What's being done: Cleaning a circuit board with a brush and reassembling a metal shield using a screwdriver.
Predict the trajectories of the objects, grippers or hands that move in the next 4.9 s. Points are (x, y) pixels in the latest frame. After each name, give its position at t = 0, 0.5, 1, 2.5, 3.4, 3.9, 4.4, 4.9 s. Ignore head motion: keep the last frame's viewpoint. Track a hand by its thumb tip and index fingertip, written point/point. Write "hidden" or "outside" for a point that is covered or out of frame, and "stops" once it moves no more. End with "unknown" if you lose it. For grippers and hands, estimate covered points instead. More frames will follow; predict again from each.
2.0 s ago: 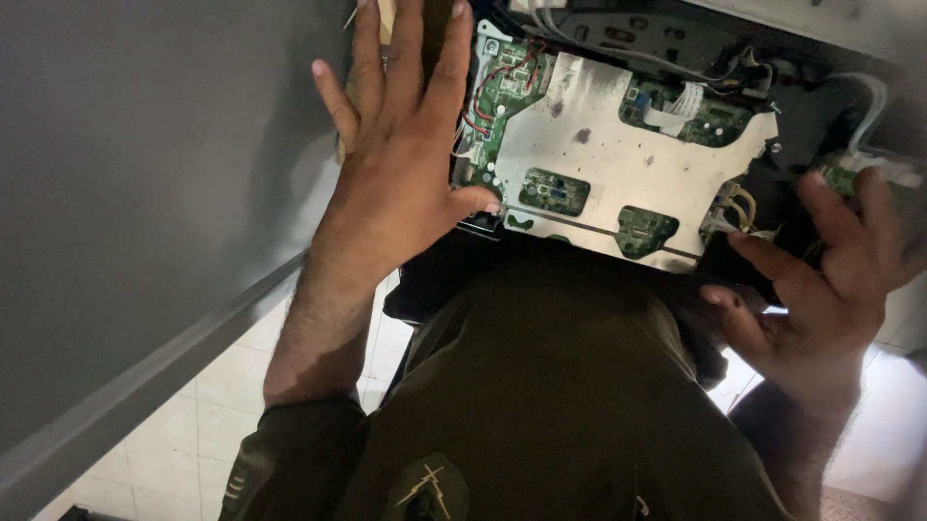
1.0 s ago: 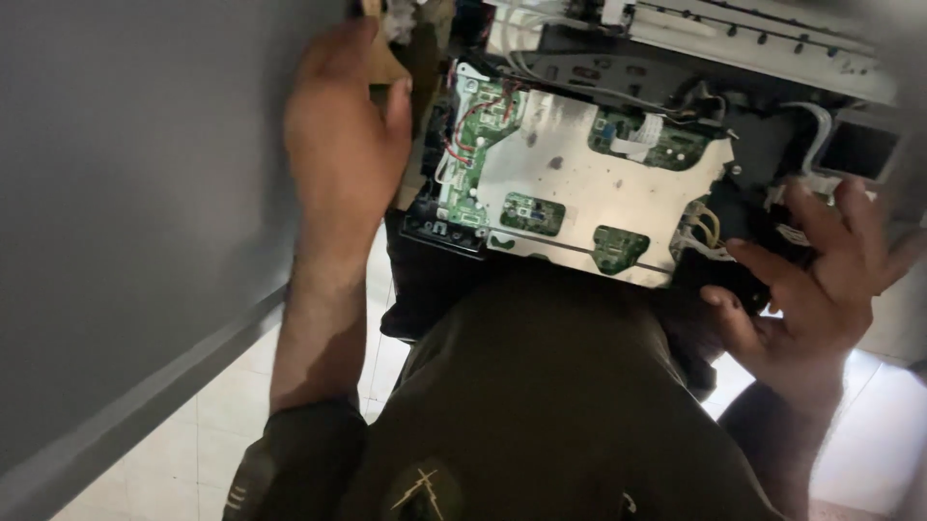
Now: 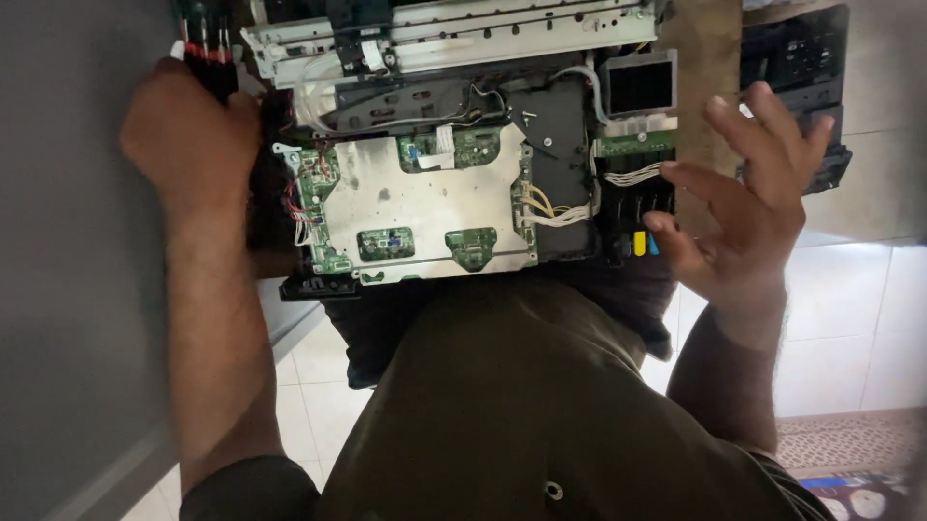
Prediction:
black and red multi-bit screwdriver: (206, 51) (139, 39) (68, 122) (144, 114) (148, 143) (184, 171) (264, 180) (519, 194)
left hand: (235, 97)/(190, 92) (178, 109)/(151, 93) (137, 177)/(121, 141) (211, 170)/(208, 160) (209, 215)/(204, 172) (220, 238)/(216, 185) (286, 234)/(281, 187) (521, 268)/(505, 152)
right hand: (648, 213)/(657, 181) (573, 139)/(566, 108) (546, 111)/(522, 107) (517, 121)/(512, 109) (550, 113)/(545, 105) (567, 132)/(541, 86) (585, 142)/(589, 143) (506, 335)/(509, 321)

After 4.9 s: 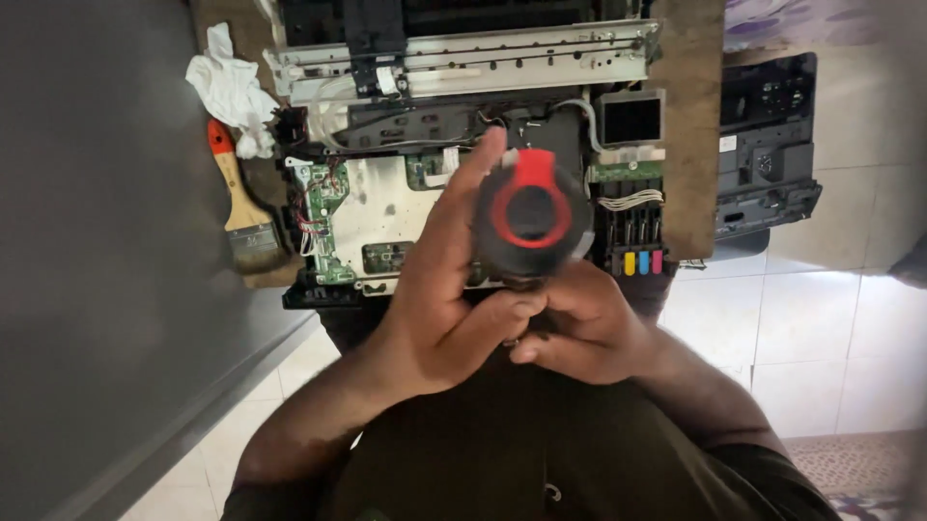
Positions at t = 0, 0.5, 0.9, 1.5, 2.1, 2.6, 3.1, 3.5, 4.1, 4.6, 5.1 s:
black and red multi-bit screwdriver: (530, 220) (494, 189) (483, 176) (485, 222) (500, 241) (529, 216) (390, 251) (344, 255) (302, 249) (319, 240) (314, 256)
small silver screw: hidden hidden hidden hidden hidden (286, 264) (320, 288) (325, 288) hidden hidden hidden
left hand: (531, 288)/(519, 181) (515, 271)/(516, 222) (507, 271)/(521, 230) (503, 285)/(516, 254) (428, 252)/(445, 242) (277, 266)/(290, 259) (335, 287)/(297, 263) (342, 289)/(302, 260) (340, 277)/(322, 253) (268, 281)/(244, 256) (272, 273)/(244, 256)
right hand: (514, 351)/(515, 338) (565, 278)/(562, 260) (510, 267)/(525, 251) (516, 298)/(529, 287) (525, 298)/(531, 212) (555, 252)/(515, 170) (402, 297)/(368, 211) (346, 306)/(324, 222) (287, 307)/(272, 234) (295, 310)/(282, 251) (287, 319)/(279, 267)

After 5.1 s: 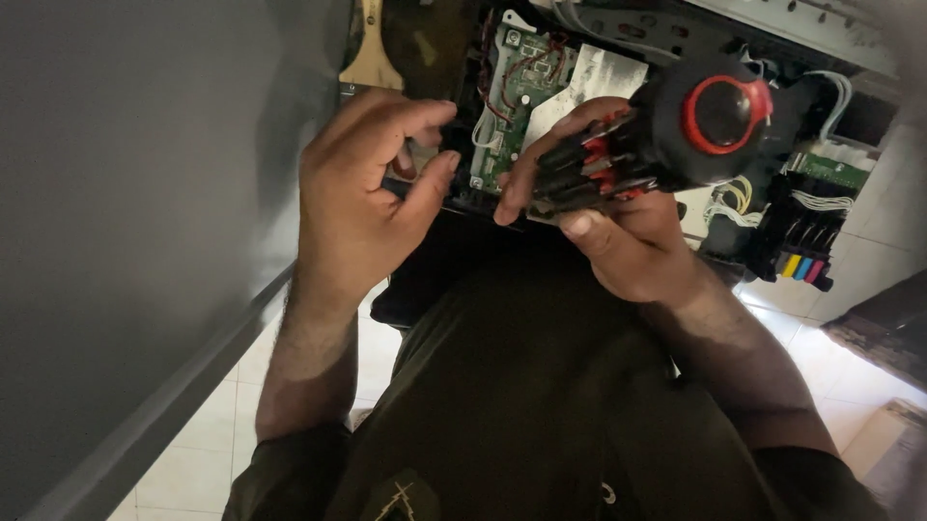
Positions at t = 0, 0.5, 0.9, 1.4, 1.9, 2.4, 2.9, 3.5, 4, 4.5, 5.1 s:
black and red multi-bit screwdriver: (659, 142) (585, 247) (617, 235) (647, 224) (645, 237) (640, 225) (630, 223) (639, 188) (632, 173) (613, 227) (625, 249)
left hand: (452, 150)/(451, 114) (482, 192)/(487, 195) (518, 222)/(530, 192) (557, 207)/(551, 205) (558, 212)/(564, 212) (551, 219)/(561, 186) (536, 208)/(550, 196) (547, 199)/(525, 221) (552, 193)/(539, 188) (553, 211)/(576, 194) (529, 195)/(542, 201)
right hand: (566, 215)/(558, 142) (558, 294)/(526, 190) (530, 266)/(550, 180) (571, 267)/(686, 137) (573, 278)/(608, 193) (567, 269)/(666, 177) (575, 266)/(612, 120) (650, 265)/(564, 224) (659, 217)/(567, 209) (603, 258)/(642, 220) (576, 276)/(658, 219)

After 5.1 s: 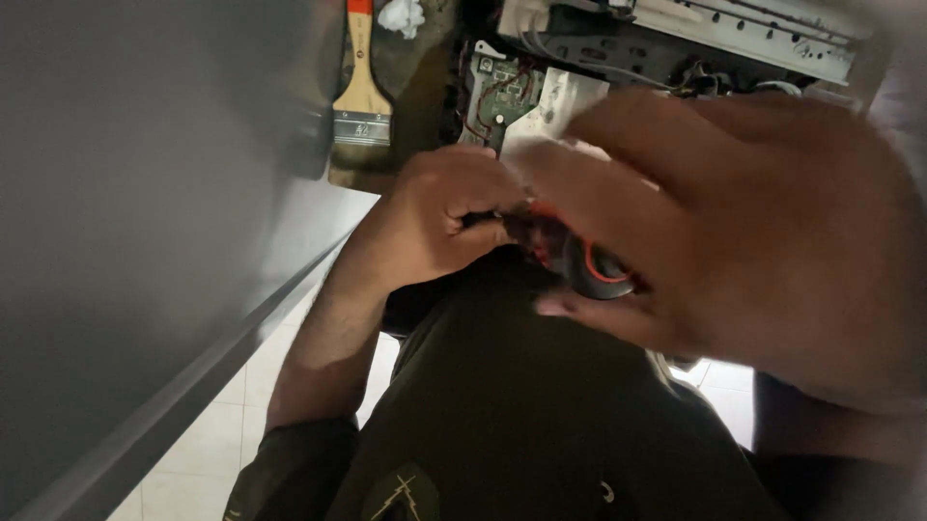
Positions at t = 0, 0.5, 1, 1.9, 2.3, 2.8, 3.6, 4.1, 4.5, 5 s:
black and red multi-bit screwdriver: (572, 253) (567, 253) (588, 235) (580, 240) (575, 282) (578, 262) (896, 281) outside outside outside
left hand: (498, 210)/(509, 215) (523, 219)/(531, 215) (525, 218)/(516, 226) (528, 227)/(531, 228) (530, 232)/(534, 228) (525, 235)/(519, 240) (683, 219)/(689, 197) (729, 330)/(698, 322) (804, 396)/(791, 393) (817, 418)/(788, 399)
right hand: (534, 279)/(595, 225) (575, 277)/(578, 223) (546, 266)/(602, 202) (511, 287)/(625, 222) (648, 273)/(568, 242) (498, 316)/(602, 232) (785, 309)/(791, 220) (897, 202)/(889, 164) (885, 191)/(877, 160) (876, 187)/(880, 161)

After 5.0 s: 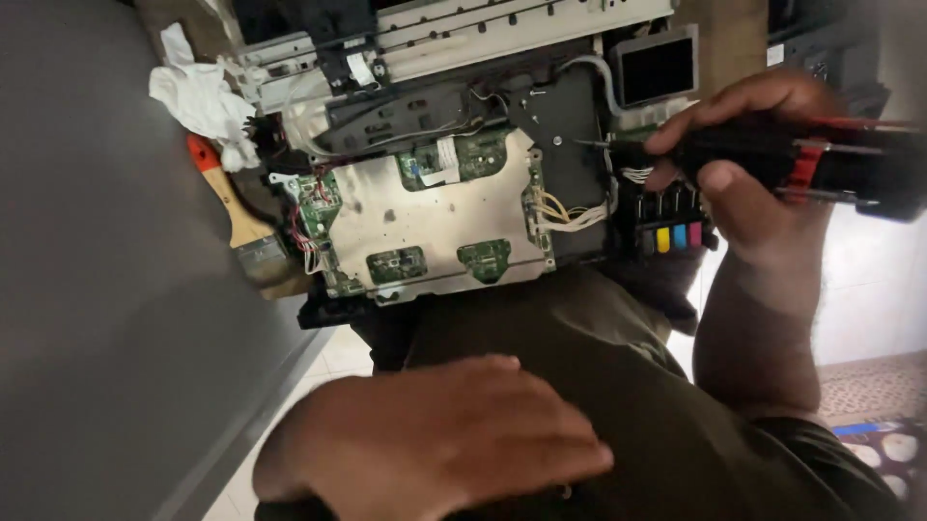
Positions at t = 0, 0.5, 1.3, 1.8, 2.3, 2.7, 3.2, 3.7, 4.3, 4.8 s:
black and red multi-bit screwdriver: (797, 164) (787, 157) (860, 245) (857, 218) (770, 203) (768, 200) (874, 152) (608, 210) (556, 250) (850, 156)
small silver screw: (558, 140) (558, 140) (587, 193) (609, 166) hidden hidden hidden hidden hidden hidden
left hand: outside/(606, 465) (484, 315)/(491, 311) (567, 192)/(566, 165) (487, 173)/(519, 145) (505, 181)/(534, 140) (511, 157)/(526, 150) (490, 160)/(529, 131) (499, 183)/(524, 131) (501, 163)/(523, 126) (502, 162)/(527, 116)
right hand: (702, 164)/(714, 120) (682, 159)/(692, 117) (757, 275)/(757, 190) (771, 240)/(765, 170) (662, 211)/(677, 155) (659, 210)/(670, 157) (908, 170)/(729, 153) (593, 265)/(541, 180) (563, 287)/(535, 171) (880, 193)/(796, 72)

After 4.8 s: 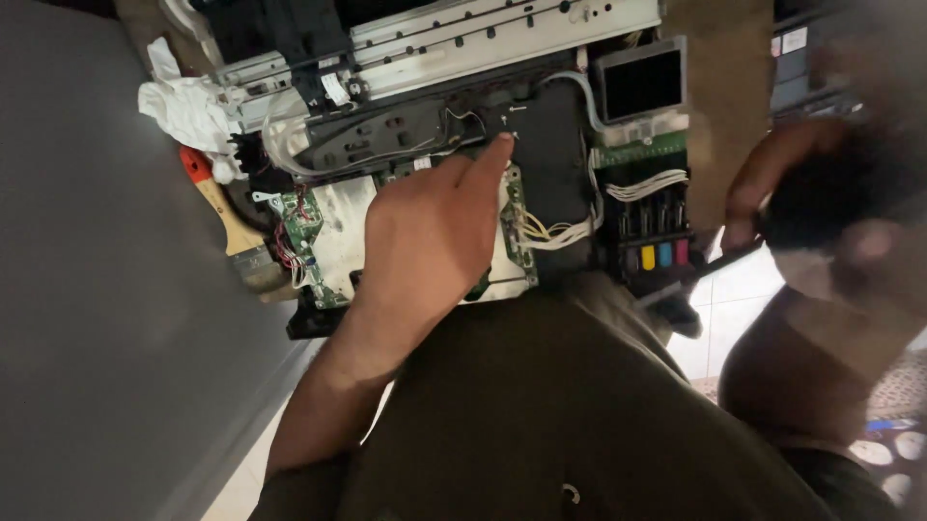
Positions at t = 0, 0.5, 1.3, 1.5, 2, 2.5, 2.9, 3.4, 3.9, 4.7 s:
black and red multi-bit screwdriver: (826, 203) (832, 218) (757, 300) (741, 291) (732, 298) (699, 313) (709, 298) (721, 226) (679, 165) (647, 162)
left hand: (481, 182)/(505, 136) (502, 223)/(500, 212) (521, 231)/(505, 215) (520, 227)/(509, 208) (521, 226)/(512, 206) (511, 217)/(515, 199) (529, 215)/(511, 211) (518, 211)/(502, 161) (515, 197)/(507, 160) (516, 197)/(508, 160)
right hand: (849, 251)/(779, 103) (777, 250)/(766, 180) (618, 294)/(763, 175) (609, 283)/(747, 167) (604, 295)/(726, 184) (565, 306)/(650, 200) (573, 296)/(659, 181) (593, 236)/(682, 114) (556, 199)/(605, 83) (537, 200)/(587, 91)

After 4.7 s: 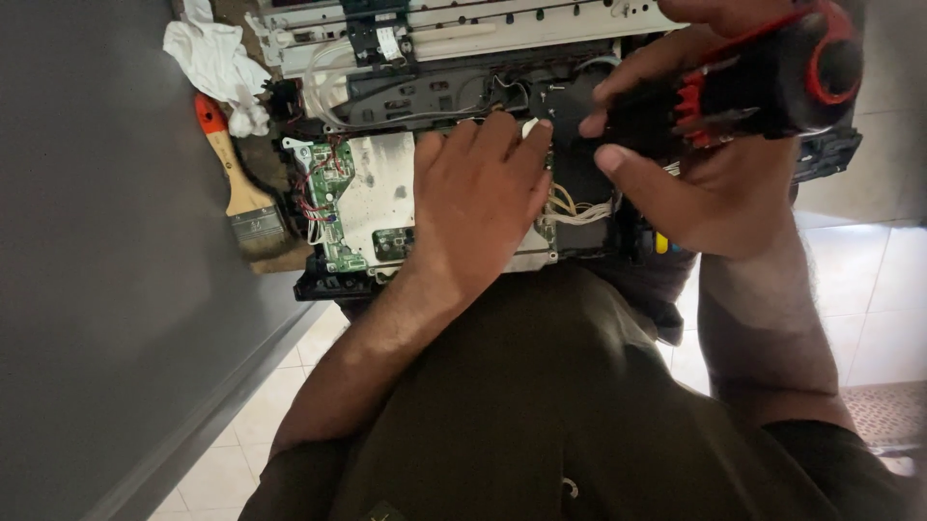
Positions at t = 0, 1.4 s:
black and red multi-bit screwdriver: (717, 98) (701, 117)
right hand: (596, 144)/(676, 24) (585, 156)/(659, 44)

